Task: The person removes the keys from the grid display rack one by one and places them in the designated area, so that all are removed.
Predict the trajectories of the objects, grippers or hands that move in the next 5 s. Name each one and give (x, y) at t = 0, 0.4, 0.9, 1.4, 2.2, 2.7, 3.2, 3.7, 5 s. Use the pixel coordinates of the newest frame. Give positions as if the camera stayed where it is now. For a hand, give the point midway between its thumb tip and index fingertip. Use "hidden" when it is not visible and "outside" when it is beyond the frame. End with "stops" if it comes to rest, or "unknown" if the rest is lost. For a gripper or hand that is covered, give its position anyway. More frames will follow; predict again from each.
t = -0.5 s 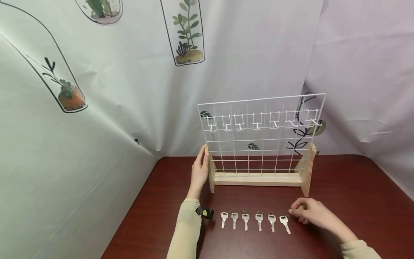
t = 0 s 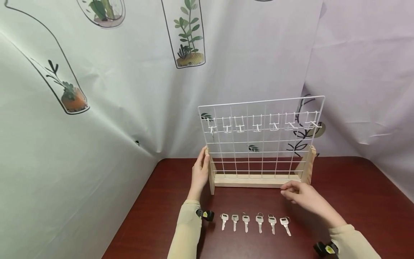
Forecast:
silver key with ring: (213, 136) (213, 136) (213, 136) (213, 136) (213, 136) (213, 136) (213, 136) (213, 138) (229, 146)
right hand: (281, 194) (264, 178) (247, 164) (235, 154) (218, 146) (213, 141) (211, 140) (208, 140) (224, 146)

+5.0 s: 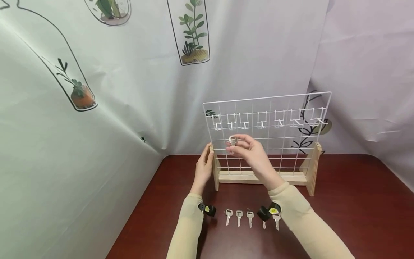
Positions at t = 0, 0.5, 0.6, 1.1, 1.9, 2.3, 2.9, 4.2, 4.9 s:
silver key with ring: (233, 142) (257, 145) (262, 145) (286, 155) (304, 179) (306, 193) (305, 209) (304, 217) (303, 216)
right hand: (228, 143) (253, 141) (257, 141) (285, 150) (300, 175) (302, 191) (303, 205) (301, 215) (301, 215)

